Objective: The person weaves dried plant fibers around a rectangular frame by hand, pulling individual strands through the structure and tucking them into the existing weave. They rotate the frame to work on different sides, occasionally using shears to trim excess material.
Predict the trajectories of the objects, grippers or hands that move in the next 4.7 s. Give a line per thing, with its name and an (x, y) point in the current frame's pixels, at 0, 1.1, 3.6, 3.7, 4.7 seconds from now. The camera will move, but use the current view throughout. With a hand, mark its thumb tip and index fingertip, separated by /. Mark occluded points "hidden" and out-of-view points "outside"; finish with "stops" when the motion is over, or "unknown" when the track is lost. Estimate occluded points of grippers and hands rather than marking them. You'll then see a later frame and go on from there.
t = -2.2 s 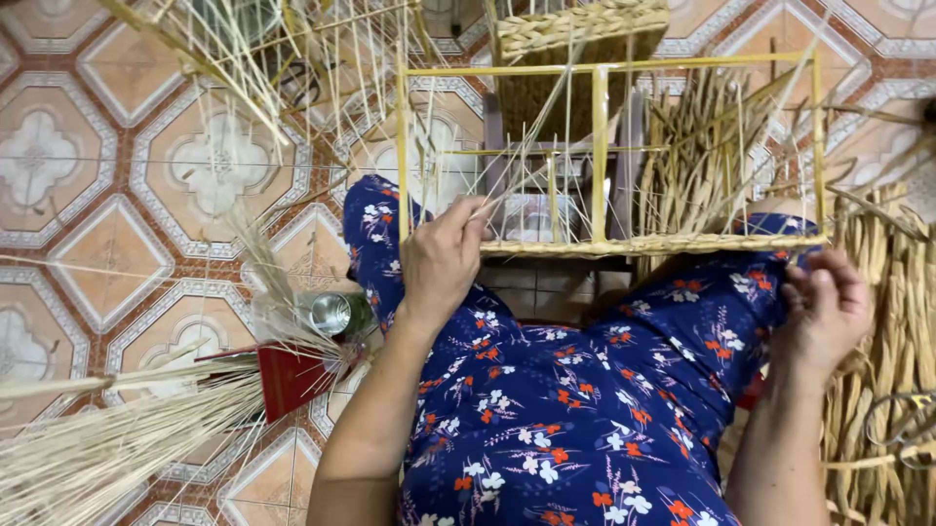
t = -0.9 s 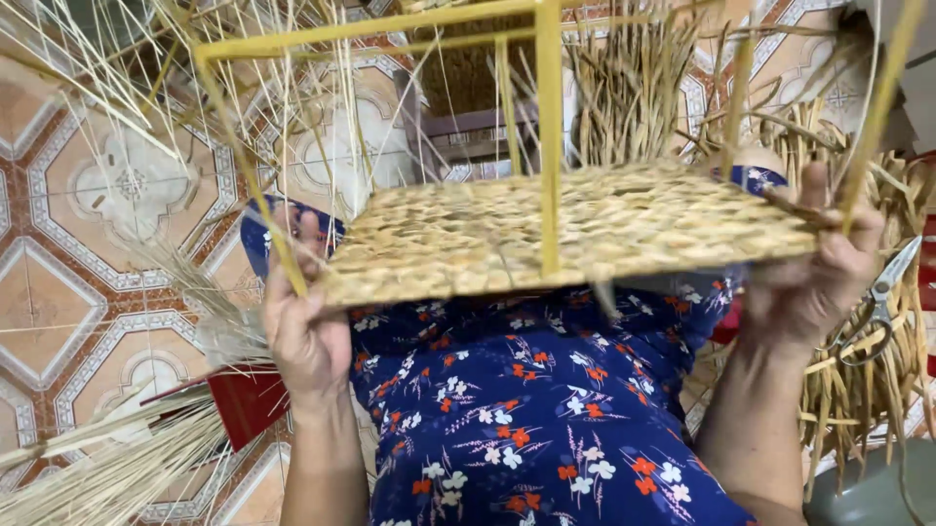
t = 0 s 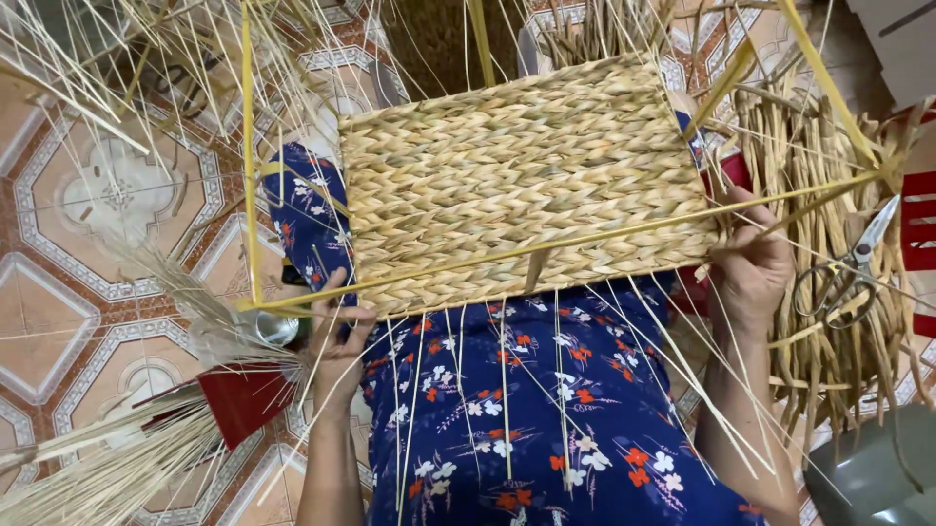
yellow rectangular basket frame with woven panel: (526, 175) (500, 88) (471, 99) (460, 101) (437, 123)
left hand: (377, 318)/(371, 315) (311, 206)/(299, 170) (274, 234)/(280, 230) (274, 239)/(281, 233) (247, 262)/(248, 253)
right hand: (715, 249)/(744, 207) (731, 79)/(709, 44) unknown

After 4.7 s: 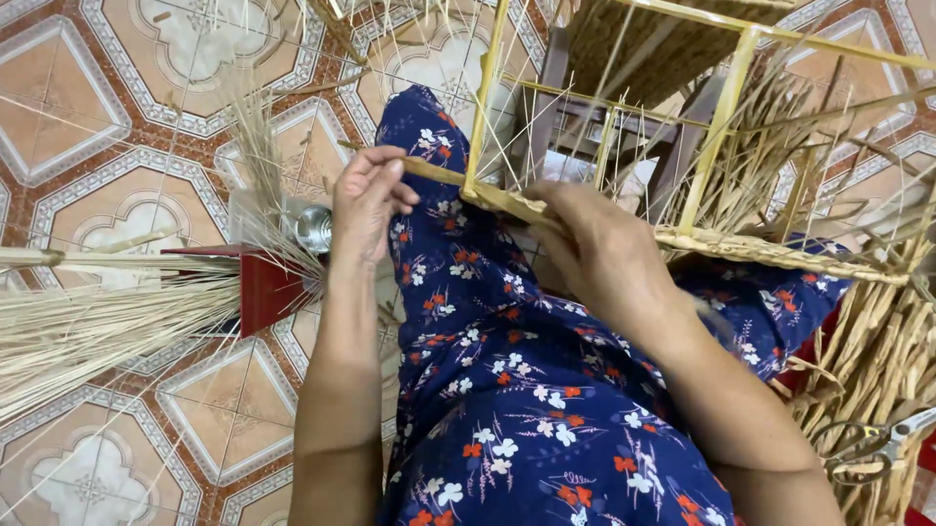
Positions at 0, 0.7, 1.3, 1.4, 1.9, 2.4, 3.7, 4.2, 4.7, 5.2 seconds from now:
yellow rectangular basket frame with woven panel: (702, 153) (716, 156) (723, 170) stops
dried water hyacinth strand: (505, 202) (516, 226) (542, 241) (543, 242) (526, 226) (527, 228) (538, 224) (517, 201) (555, 215) (533, 236)
left hand: (399, 163)/(400, 154) (465, 209)/(462, 194) (507, 218)/(506, 180) (499, 211)/(496, 175) (454, 182)/(459, 172) (460, 199)/(461, 185) (490, 195)/(500, 188) (480, 191)/(484, 182) (520, 212)/(535, 191) (508, 182)/(515, 181)
right hand: (535, 230)/(532, 196) (549, 278)/(554, 256) (578, 237)/(588, 222) (584, 238)/(593, 222) (567, 265)/(581, 246) (558, 278)/(574, 252) (591, 243)/(579, 226) (532, 218)/(534, 199) (574, 244)/(595, 218) (562, 285)/(580, 265)

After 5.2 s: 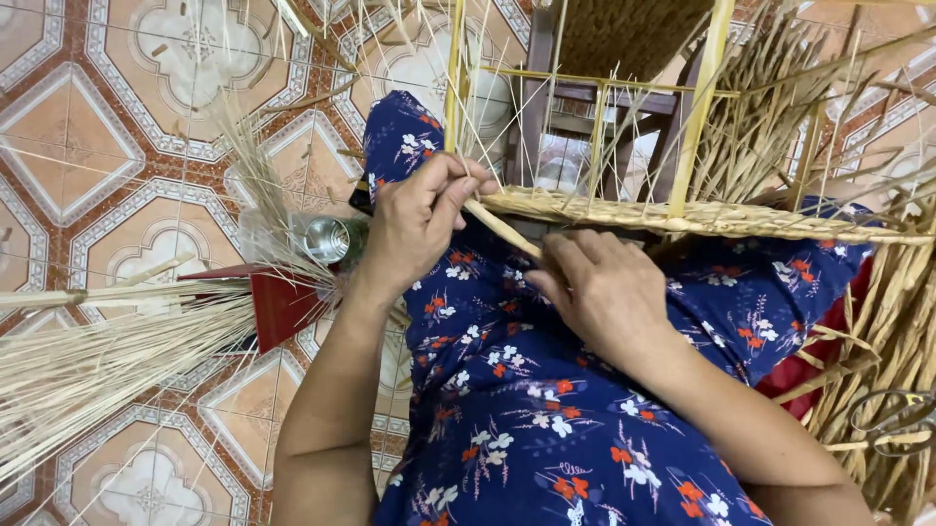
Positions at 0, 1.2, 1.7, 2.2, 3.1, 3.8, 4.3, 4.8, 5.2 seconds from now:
yellow rectangular basket frame with woven panel: (690, 134) (690, 134) (702, 137) (694, 130) (683, 110) (693, 120) stops
metal shears: (902, 421) (902, 421) (902, 421) (902, 421) outside hidden hidden hidden hidden
dried water hyacinth strand: (500, 228) (554, 175) (601, 212) (597, 221) (642, 246) (640, 246) (646, 230) (653, 224) (692, 236)
left hand: (469, 176)/(478, 175) (481, 200)/(482, 185) (515, 199)/(516, 187) (516, 187)/(522, 184) (491, 166)/(492, 155) (498, 172)/(495, 161) (502, 182)/(501, 166) (503, 187)/(499, 177) (498, 210)/(497, 199)
right hand: (535, 274)/(550, 252) (503, 194)/(518, 151) (608, 243)/(616, 193) (656, 241)/(676, 238) outside unknown

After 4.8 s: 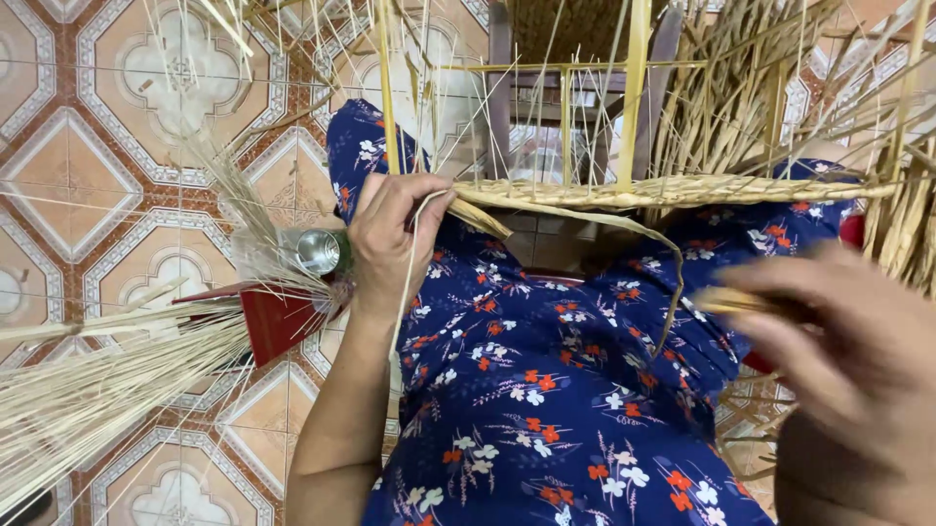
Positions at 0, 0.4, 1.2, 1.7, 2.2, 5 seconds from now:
yellow rectangular basket frame with woven panel: (632, 110) (625, 110) (623, 110) (632, 113) (633, 114) (646, 96)
dried water hyacinth strand: (600, 218) (638, 226) (644, 228) (658, 235) (661, 245) (618, 226)
dried water hyacinth strand: hidden (660, 261) (653, 284) (519, 216) (499, 223) (609, 304)
left hand: (448, 194)/(440, 185) (447, 217)/(441, 208) (449, 183)/(437, 175) (479, 206)/(479, 189) (478, 184)/(488, 178) (488, 173)/(486, 167)

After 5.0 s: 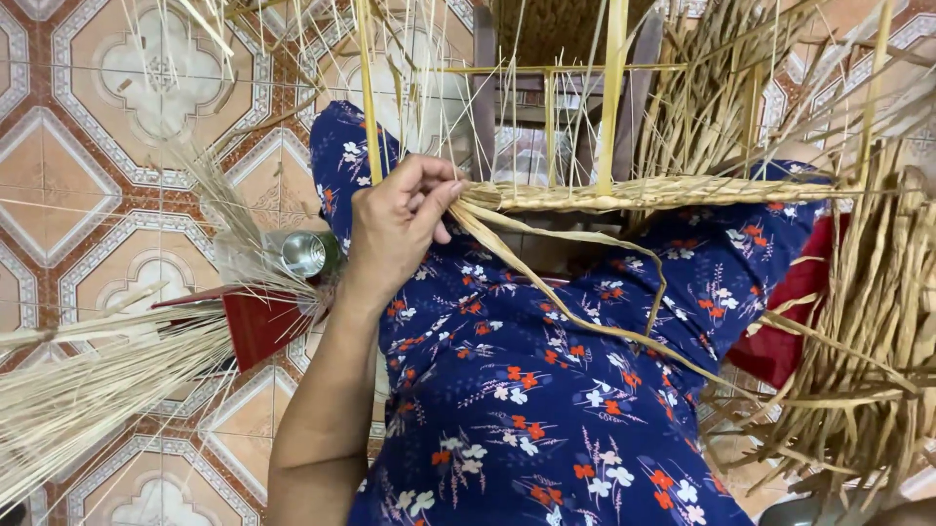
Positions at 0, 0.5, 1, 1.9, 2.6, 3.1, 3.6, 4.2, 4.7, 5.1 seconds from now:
yellow rectangular basket frame with woven panel: (610, 110) (569, 122) (562, 124) (570, 123) (576, 122) (582, 119) (588, 119) (578, 115) (572, 114) (580, 112)
dried water hyacinth strand: (585, 237) (518, 237) (467, 222) (604, 259) (451, 234) (451, 233) (502, 177) (525, 112) (506, 199) (519, 201)
dried water hyacinth strand: (578, 314) (533, 317) (512, 308) (512, 313) (463, 252) (471, 252) (540, 228) (508, 247) stops
dried water hyacinth strand: hidden (564, 276) (610, 263) (617, 261) (640, 267) (649, 255) (524, 189) (593, 208) (528, 236) (547, 208)
left hand: (458, 184)/(455, 178) (424, 200)/(416, 191) (421, 226)/(412, 220) (428, 235)/(416, 227) (430, 181)/(415, 176) (434, 182)/(420, 179) (469, 206)/(469, 187) (441, 187)/(448, 172) (466, 199)/(475, 188) (459, 181)/(467, 170)

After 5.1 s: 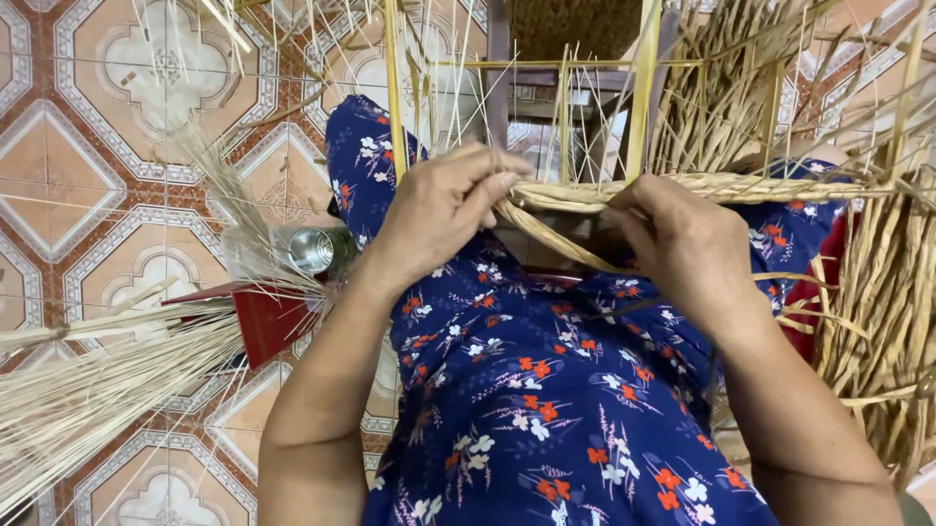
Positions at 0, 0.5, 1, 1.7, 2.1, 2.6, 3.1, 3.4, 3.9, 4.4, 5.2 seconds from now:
dried water hyacinth strand: (570, 200) (649, 202) hidden hidden (595, 235) (582, 230) (629, 192) (611, 166) (645, 151) (616, 265) (692, 241)
dried water hyacinth strand: (563, 245) (514, 228) (598, 152) (648, 149) (603, 202) (670, 202) (656, 224) (626, 222) (579, 218) (601, 234) (646, 250)
dried water hyacinth strand: (600, 207) (649, 247) (613, 236) (568, 234) (608, 281) (574, 253) (658, 201) (666, 211) (687, 185) (636, 212) (716, 224)
left hand: (511, 180)/(517, 168) (508, 180)/(503, 170) (538, 202)/(531, 192) (535, 181)/(537, 181) (544, 189)/(560, 182) (531, 207)/(522, 177) (571, 215)/(566, 191) (546, 203)/(538, 188) (571, 185)/(566, 175) (588, 195)/(591, 189) (559, 211)/(553, 180)
right hand: (608, 217)/(625, 209) (514, 248)/(506, 222) (635, 163)/(643, 149) (615, 208)/(592, 194) (634, 211)/(655, 197) (605, 266)/(627, 230) (709, 197)/(715, 167) (603, 232)/(592, 204) (666, 223)/(633, 215) (640, 226)/(653, 209) (767, 304)/(759, 275)

